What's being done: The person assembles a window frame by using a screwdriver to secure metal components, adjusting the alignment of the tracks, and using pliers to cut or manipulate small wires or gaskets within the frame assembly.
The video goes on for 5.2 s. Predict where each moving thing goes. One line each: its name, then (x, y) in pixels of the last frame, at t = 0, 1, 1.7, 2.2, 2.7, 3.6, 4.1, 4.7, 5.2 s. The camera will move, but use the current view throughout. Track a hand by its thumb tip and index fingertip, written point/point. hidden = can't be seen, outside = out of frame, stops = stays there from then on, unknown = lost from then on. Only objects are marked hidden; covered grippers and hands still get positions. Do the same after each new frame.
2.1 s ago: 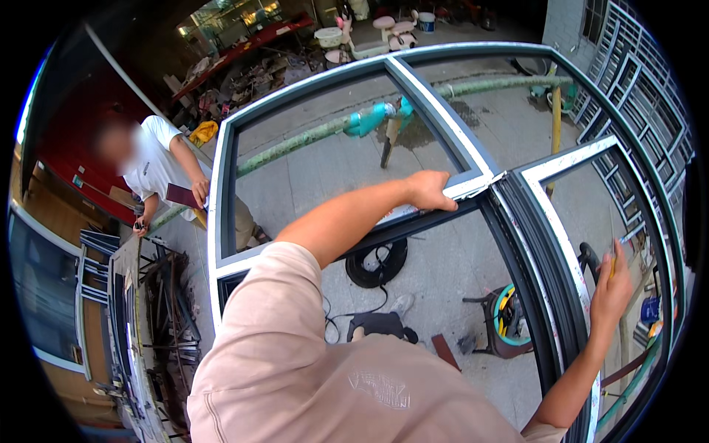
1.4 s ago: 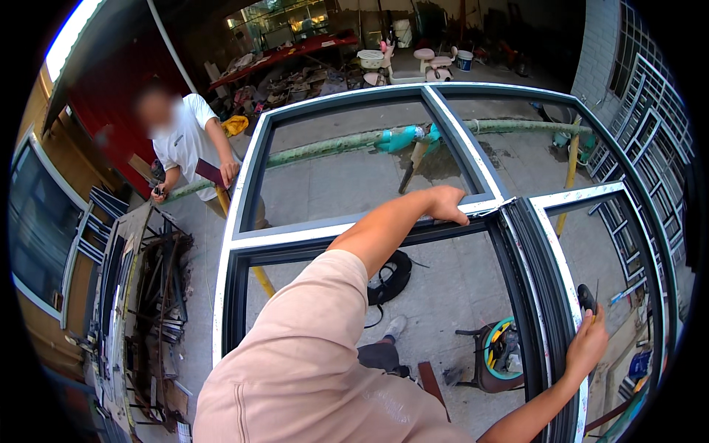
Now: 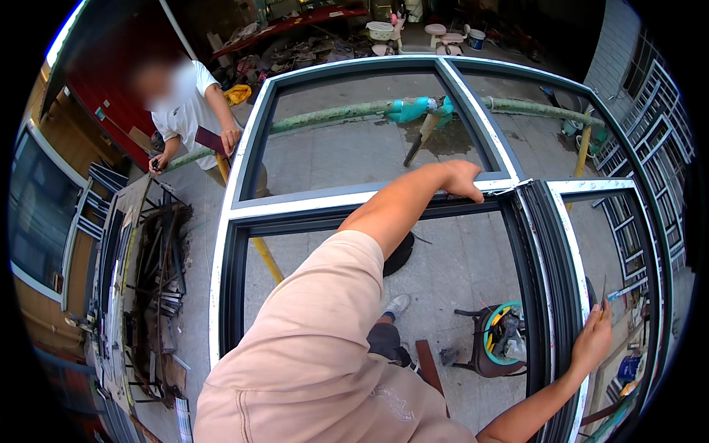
yellow-handled screwdriver: (604, 301) (527, 226) (504, 235) (523, 236) (479, 297) (458, 316) (550, 283) (566, 275) (564, 278)
aluminium window sash: (598, 310) (597, 312) (597, 312) (597, 312) (597, 312) (597, 312) (597, 312) (600, 296) (600, 298)
right hand: (600, 308)/(608, 301) (521, 247)/(532, 233) (509, 257)/(518, 239) (519, 243)/(525, 231) (474, 304)/(481, 293) (452, 318)/(458, 307) (564, 263)/(559, 283) (570, 232)/(578, 238) (573, 238)/(578, 240)

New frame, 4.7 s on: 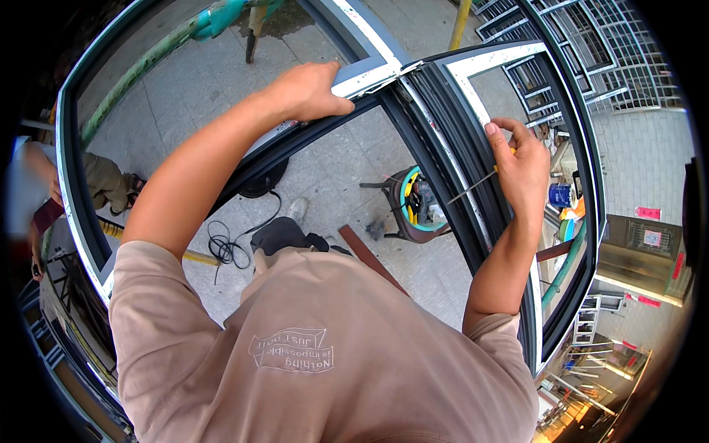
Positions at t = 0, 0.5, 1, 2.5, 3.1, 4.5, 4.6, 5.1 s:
yellow-handled screwdriver: (491, 175) (486, 173) (483, 186) (371, 169) (358, 172) (330, 167) (328, 168) (330, 161)
right hand: (489, 125)/(498, 126) (492, 128)/(496, 124) (467, 152)/(492, 138) (378, 166)/(366, 166) (372, 172)/(358, 170) (334, 168)/(312, 162) stops

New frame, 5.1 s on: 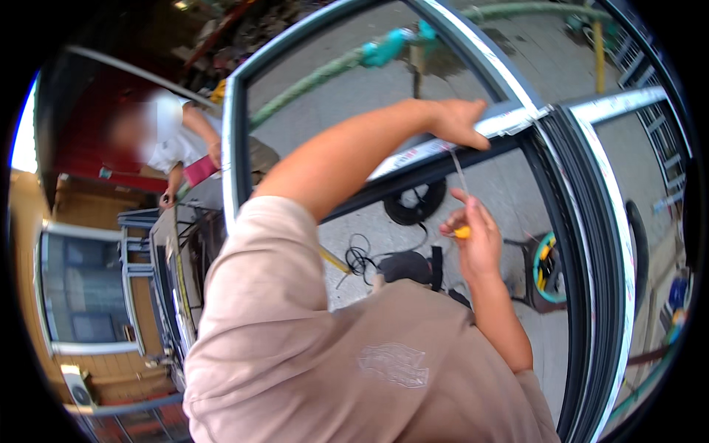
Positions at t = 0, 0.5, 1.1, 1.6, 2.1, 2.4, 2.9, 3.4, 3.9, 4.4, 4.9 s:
yellow-handled screwdriver: (465, 193) (471, 201) (460, 198) (454, 200) (456, 209) (489, 264) (499, 349) (503, 343) (503, 355) (504, 345) (518, 278)
left hand: (484, 149)/(475, 112) (485, 150)/(482, 115) (476, 145)/(468, 109) (473, 140)/(471, 101) (475, 144)/(471, 108) (480, 141)/(475, 105) (389, 132)/(378, 120) (376, 140)/(363, 134) (380, 142)/(366, 136) (387, 149)/(370, 139) (498, 138)/(476, 112)
right hand: (471, 198)/(452, 192) (466, 202)/(456, 227) (464, 204)/(446, 223) (438, 216)/(438, 244) (443, 225)/(447, 251) (477, 275)/(478, 292) (487, 352)/(482, 359) (493, 341)/(486, 348) (493, 353)/(486, 360) (495, 342)/(487, 350) (509, 272)/(509, 277)

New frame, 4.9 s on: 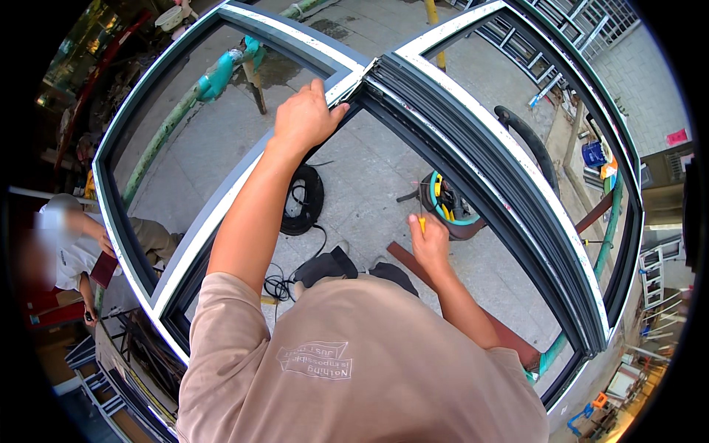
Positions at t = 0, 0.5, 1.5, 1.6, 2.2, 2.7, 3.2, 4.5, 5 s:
yellow-handled screwdriver: (422, 219) (380, 130) (425, 106) (478, 83) (540, 134) (539, 139) (540, 138) (503, 12) (402, 7)
aluminium window sash: (543, 133) (543, 133) (543, 133) (543, 133) (538, 134) (542, 138) (544, 136) (535, 131) (544, 152)
left hand: (344, 108)/(317, 94) (347, 105)/(316, 94) (347, 102)/(315, 95) (348, 101)/(318, 94) (346, 100)/(316, 92) (349, 100)/(317, 92) (349, 100)/(318, 92) (354, 98)/(323, 90) (356, 98)/(324, 91)
right hand: (411, 219)/(414, 223) (371, 130)/(372, 138) (415, 106)/(412, 108) (471, 93)/(471, 91) (538, 143)/(541, 146) (535, 145)/(539, 146) (538, 145)/(539, 146) (495, 13)/(494, 22) (404, 15)/(412, 9)

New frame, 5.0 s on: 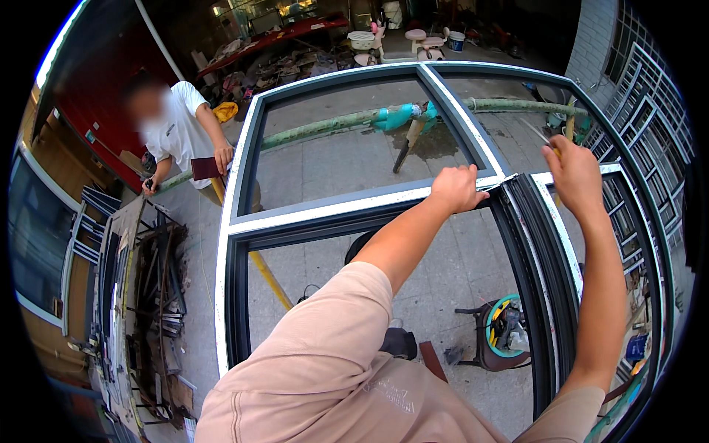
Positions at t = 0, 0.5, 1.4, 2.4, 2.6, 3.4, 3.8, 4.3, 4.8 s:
yellow-handled screwdriver: (548, 143) (632, 265) (577, 227) (622, 349) (618, 366) (619, 371) (618, 367) (614, 360) (611, 365)
aluminium window sash: (598, 288) (605, 287) (597, 292) (603, 339) (602, 348) (611, 348) (614, 352) (609, 321) (603, 312)
left hand: (487, 197)/(467, 179) (489, 198)/(470, 179) (487, 196)/(467, 175) (482, 191)/(460, 170) (482, 191)/(460, 169) (480, 192)/(465, 175) (477, 189)/(462, 170) stops
right hand: (548, 149)/(554, 147) (647, 245)/(646, 252) (577, 233)/(579, 232) (617, 352)/(622, 350) (614, 367)/(618, 368) (614, 373)/(615, 378) (613, 370)/(615, 373) (612, 361)/(614, 362) (609, 361)/(612, 361)

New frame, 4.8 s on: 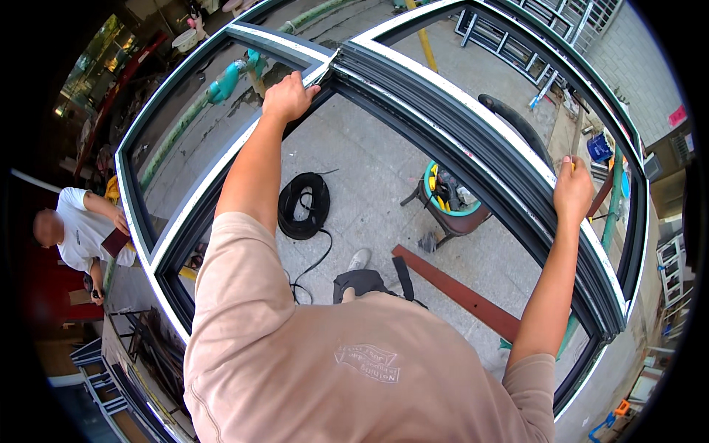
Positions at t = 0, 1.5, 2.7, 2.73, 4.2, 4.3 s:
yellow-handled screwdriver: (573, 162) (536, 394) (521, 409) (521, 410) (534, 390) (537, 389)
aluminium window sash: (532, 122) (616, 217) (616, 217) (616, 217) hidden hidden
left hand: (318, 88)/(297, 82) (545, 162)/(552, 157) (605, 326)/(608, 332) (604, 327)/(609, 331) (608, 309)/(613, 312) (609, 305)/(614, 308)
right hand: (568, 158)/(572, 158) (538, 390)/(540, 393) (517, 407)/(514, 410) (517, 407)/(515, 410) (527, 382)/(526, 386) (529, 384)/(528, 387)

